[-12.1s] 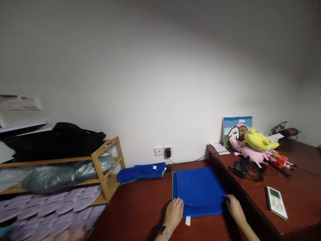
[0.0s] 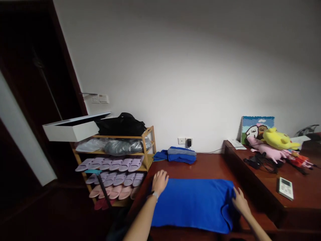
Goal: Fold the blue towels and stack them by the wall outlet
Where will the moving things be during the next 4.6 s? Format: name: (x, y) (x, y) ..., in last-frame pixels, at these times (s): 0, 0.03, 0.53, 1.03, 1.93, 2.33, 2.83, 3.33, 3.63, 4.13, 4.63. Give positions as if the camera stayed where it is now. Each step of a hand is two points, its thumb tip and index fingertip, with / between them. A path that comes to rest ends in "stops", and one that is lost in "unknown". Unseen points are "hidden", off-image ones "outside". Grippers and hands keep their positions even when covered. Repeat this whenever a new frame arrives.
plain blue towel: (193, 204) (194, 203) (189, 202) (186, 202) (189, 203) (190, 196) (190, 197) (187, 194) (191, 193) stops
left hand: (167, 175)/(168, 175) (168, 179)/(169, 179) (161, 204)/(161, 195) (153, 207)/(152, 196) (158, 185)/(157, 181) (159, 182)/(157, 177) (158, 181)/(158, 175) (158, 180)/(157, 175) stops
right hand: (232, 194)/(230, 185) (232, 198)/(230, 189) (233, 208)/(237, 210) (229, 199)/(231, 200) (224, 187)/(223, 183) (224, 184)/(224, 178) (225, 184)/(226, 178) (207, 178)/(207, 172) (164, 179)/(166, 173) (206, 181)/(209, 175) (220, 179)/(224, 174)

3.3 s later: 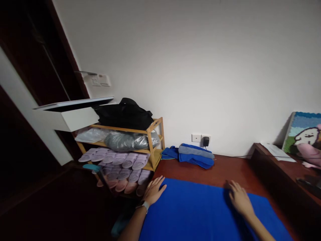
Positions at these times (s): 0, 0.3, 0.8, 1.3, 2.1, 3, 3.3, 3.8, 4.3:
plain blue towel: (203, 212) (209, 212) (205, 213) (206, 210) (203, 209) (207, 210) (207, 212) (219, 219) (216, 222)
left hand: (165, 186)/(165, 178) (166, 185)/(166, 176) (164, 183)/(166, 175) (164, 182)/(165, 175) (165, 183)/(166, 175) (166, 182)/(166, 174) (166, 183)/(166, 174) (170, 209)/(173, 195) (170, 214)/(172, 199)
right hand: (231, 193)/(230, 183) (174, 187)/(176, 177) (228, 195)/(231, 186) (248, 196)/(252, 188) (229, 190)/(232, 182) (255, 199)/(254, 191) (256, 198)/(255, 189) (187, 206)/(190, 192) (226, 228)/(229, 212)

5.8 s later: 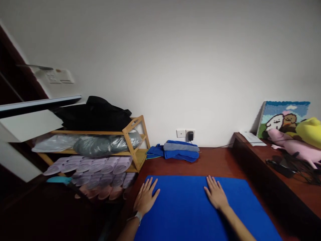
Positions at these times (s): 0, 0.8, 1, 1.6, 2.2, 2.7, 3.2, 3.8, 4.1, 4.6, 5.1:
left hand: (158, 189)/(157, 179) (158, 189)/(156, 179) (158, 190)/(156, 180) (158, 189)/(156, 179) (158, 189)/(156, 178) (158, 189)/(156, 179) (158, 189)/(156, 179) (155, 207)/(157, 197) (154, 221)/(156, 205) stops
right hand: (204, 187)/(207, 177) (223, 188)/(224, 178) (173, 195)/(176, 183) (214, 188)/(216, 179) (239, 187)/(241, 180) (167, 192)/(170, 181) (235, 188)/(234, 178) (196, 210)/(196, 194) (158, 221)/(161, 202) (229, 221)/(232, 206) (262, 231)/(259, 215)

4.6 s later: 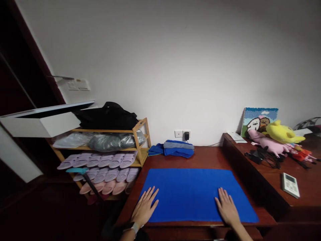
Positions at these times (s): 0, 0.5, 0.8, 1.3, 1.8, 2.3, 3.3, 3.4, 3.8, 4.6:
left hand: (157, 200)/(159, 188) (157, 200)/(158, 188) (157, 201)/(159, 189) (157, 201)/(158, 189) (157, 201)/(158, 189) (155, 182)/(156, 178) (158, 177)/(155, 170) stops
right hand: (215, 199)/(218, 190) (240, 207)/(240, 197) (234, 201)/(235, 192) (171, 186)/(174, 178) (228, 186)/(230, 179) (230, 188)/(232, 180) (175, 178)/(176, 171) (189, 176)/(191, 169) (227, 176)/(230, 170) (169, 177)/(171, 170)

